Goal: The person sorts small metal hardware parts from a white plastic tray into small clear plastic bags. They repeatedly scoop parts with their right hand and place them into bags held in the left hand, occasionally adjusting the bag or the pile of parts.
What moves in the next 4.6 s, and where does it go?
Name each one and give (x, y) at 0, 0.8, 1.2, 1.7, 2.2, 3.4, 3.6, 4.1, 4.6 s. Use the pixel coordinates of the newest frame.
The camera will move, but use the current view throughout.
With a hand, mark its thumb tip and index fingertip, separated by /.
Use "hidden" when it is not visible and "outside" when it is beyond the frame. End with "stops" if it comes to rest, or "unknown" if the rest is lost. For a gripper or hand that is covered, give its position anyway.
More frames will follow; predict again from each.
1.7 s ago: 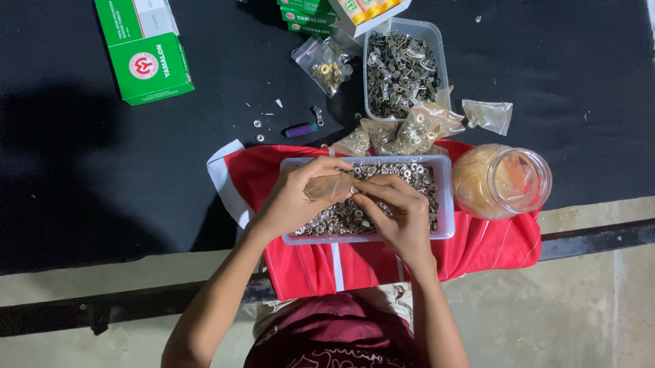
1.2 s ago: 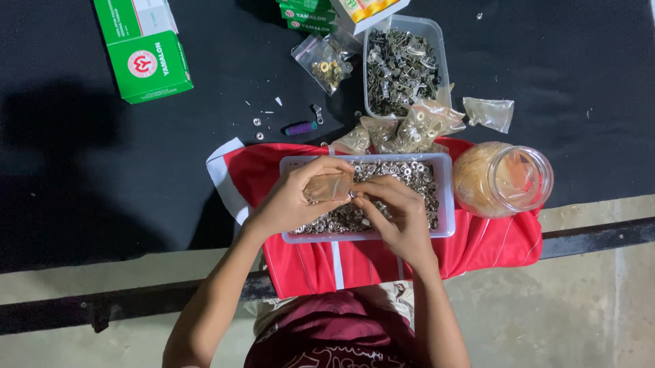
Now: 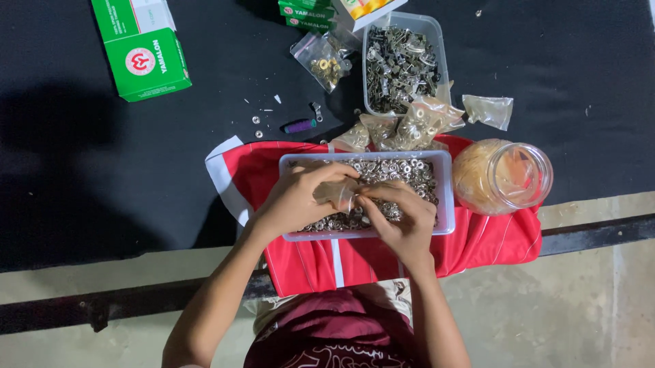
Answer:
small clear plastic bag: (336, 194) (295, 167) (307, 161) (330, 184) (334, 187) (315, 168) (317, 168) (325, 169) (328, 177)
left hand: (347, 211)/(358, 178) (280, 162)/(306, 134) (309, 168)/(326, 137) (355, 206)/(349, 169) (352, 207)/(355, 166) (319, 169)/(335, 150) (328, 170)/(340, 147) (336, 171)/(343, 152) (353, 187)/(340, 161)
right hand: (359, 197)/(361, 194) (302, 225)/(303, 210) (317, 219)/(314, 209) (364, 198)/(374, 191) (365, 198)/(361, 186) (378, 210)/(376, 199) (385, 217)/(379, 200) (352, 211)/(341, 202) (377, 201)/(371, 187)

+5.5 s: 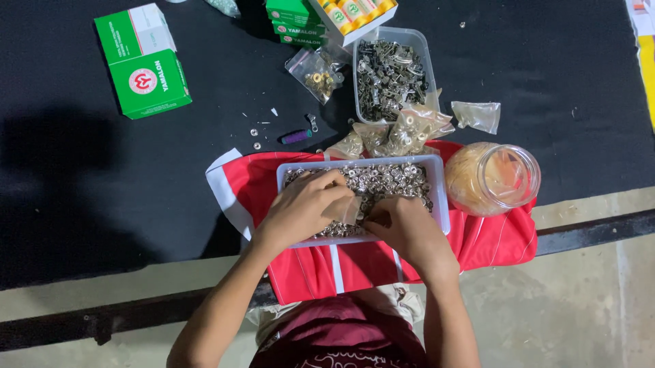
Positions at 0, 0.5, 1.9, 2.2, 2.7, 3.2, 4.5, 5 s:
small clear plastic bag: (341, 209) (334, 196) (330, 199) (326, 185) (331, 192) (326, 194) (331, 201) (328, 201)
left hand: (331, 212)/(345, 202) (334, 200)/(345, 193) (354, 216)/(341, 195) (349, 206)/(331, 181) (340, 205)/(338, 181) (344, 198)/(345, 185) (332, 200)/(344, 191) (346, 206)/(348, 196)
right hand: (371, 227)/(371, 220) (366, 208)/(366, 198) (355, 208)/(340, 195) (386, 189)/(381, 175) (354, 204)/(350, 189) (357, 201)/(351, 189) (358, 200)/(352, 185) (353, 212)/(347, 195)

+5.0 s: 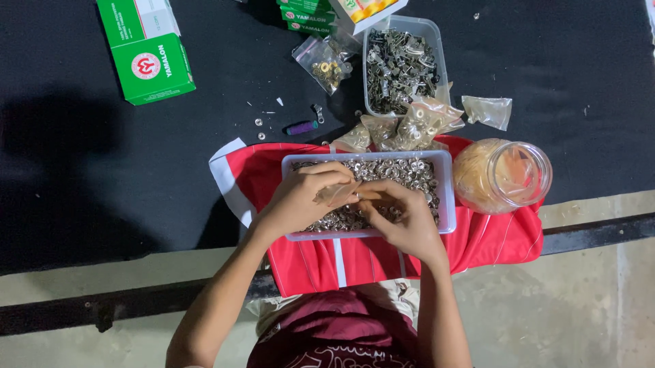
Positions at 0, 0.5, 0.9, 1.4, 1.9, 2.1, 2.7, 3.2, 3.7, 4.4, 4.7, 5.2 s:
small clear plastic bag: (335, 194) (329, 176) (329, 178) (334, 185) (334, 194) (332, 194) (334, 192) (334, 194) (333, 194) (334, 193) (347, 186) (336, 173)
left hand: (353, 200)/(355, 190) (345, 176)/(352, 156) (344, 195)/(343, 165) (358, 196)/(349, 173) (357, 201)/(359, 181) (356, 194)/(360, 181) (349, 200)/(356, 179) (346, 207)/(353, 179) (347, 203)/(354, 178) (350, 208)/(355, 178) (347, 200)/(347, 173) (348, 190)/(332, 161)
right hand: (360, 206)/(354, 189) (368, 193)/(360, 186) (349, 200)/(349, 193) (370, 194)/(366, 189) (368, 195)/(366, 189) (366, 196)/(362, 191) (356, 198)/(355, 194) (345, 201)/(343, 202) (334, 202)/(336, 202) (340, 201)/(344, 199) (379, 187)/(374, 181) (391, 183)/(392, 169)

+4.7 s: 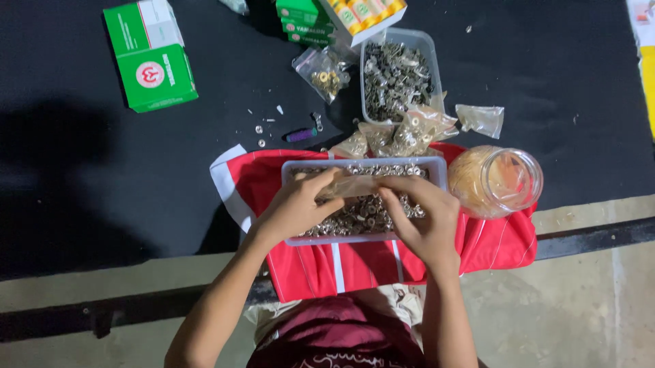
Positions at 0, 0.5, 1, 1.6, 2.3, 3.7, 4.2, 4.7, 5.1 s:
small clear plastic bag: (346, 187) (335, 175) (329, 175) (327, 171) (329, 176) (332, 178) stops
left hand: (346, 202)/(346, 176) (347, 191)/(332, 163) (348, 189)/(331, 174) (347, 182)/(340, 151) (353, 199)/(348, 152) (345, 200)/(346, 162) stops
right hand: (377, 188)/(373, 182) (388, 185)/(390, 171) (342, 206)/(349, 196) (355, 203)/(350, 191) (389, 188)/(393, 184) (398, 184)/(399, 178) (398, 188)/(399, 181) (392, 194)/(392, 184) (391, 194)/(392, 185)

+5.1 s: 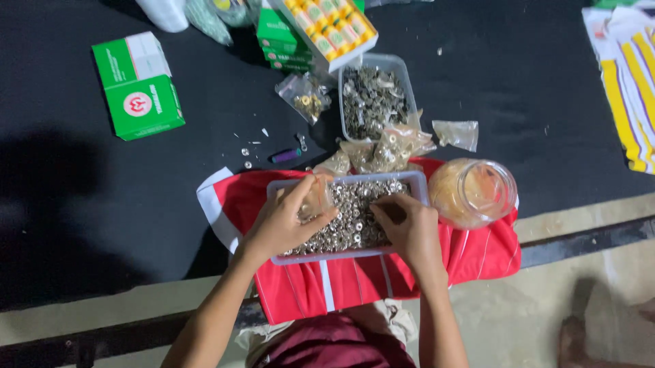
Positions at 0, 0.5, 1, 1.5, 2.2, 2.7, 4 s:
small clear plastic bag: (316, 197) (317, 198) (316, 199) (319, 197) (334, 205) (330, 201) (326, 201)
left hand: (330, 219)/(328, 185) (334, 222)/(328, 191) (333, 220)/(332, 185) (337, 218)/(334, 184) (350, 208)/(349, 197) (337, 205)/(328, 200) (346, 207)/(344, 193)
right hand: (373, 212)/(374, 203) (370, 204)/(368, 192) (370, 201)/(369, 189) (372, 195)/(374, 190) (359, 203)/(354, 196) (362, 198)/(355, 191) (376, 207)/(364, 177)

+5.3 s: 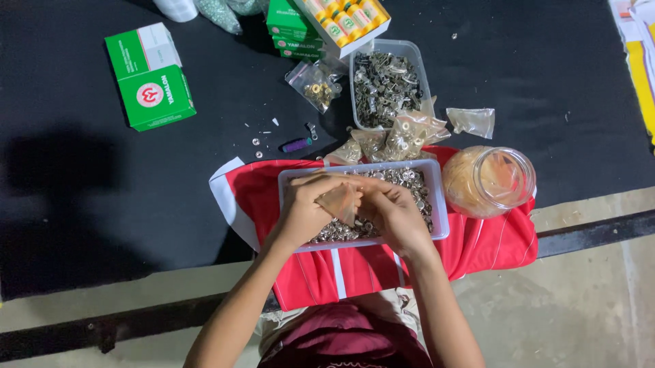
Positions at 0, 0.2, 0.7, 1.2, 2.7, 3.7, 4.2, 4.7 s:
small clear plastic bag: (340, 202) (342, 200) (334, 191) (341, 197) (268, 180) (279, 182) (259, 180) (275, 177)
pinch of small silver metal parts: (363, 189) (363, 190) (377, 180) hidden hidden hidden hidden hidden
left hand: (359, 193)/(363, 185) (357, 194)/(365, 174) (366, 204)/(351, 187) (362, 206)/(345, 189) (246, 179)/(268, 154) (272, 171)/(285, 156) (234, 174)/(265, 154) (266, 170)/(288, 155)
right hand: (359, 188)/(346, 180) (369, 192)/(353, 179) (380, 189)/(371, 167) (358, 200)/(346, 185) (353, 205)/(363, 178) (360, 219)/(354, 212) (289, 243)/(283, 209) (347, 223)/(339, 210)

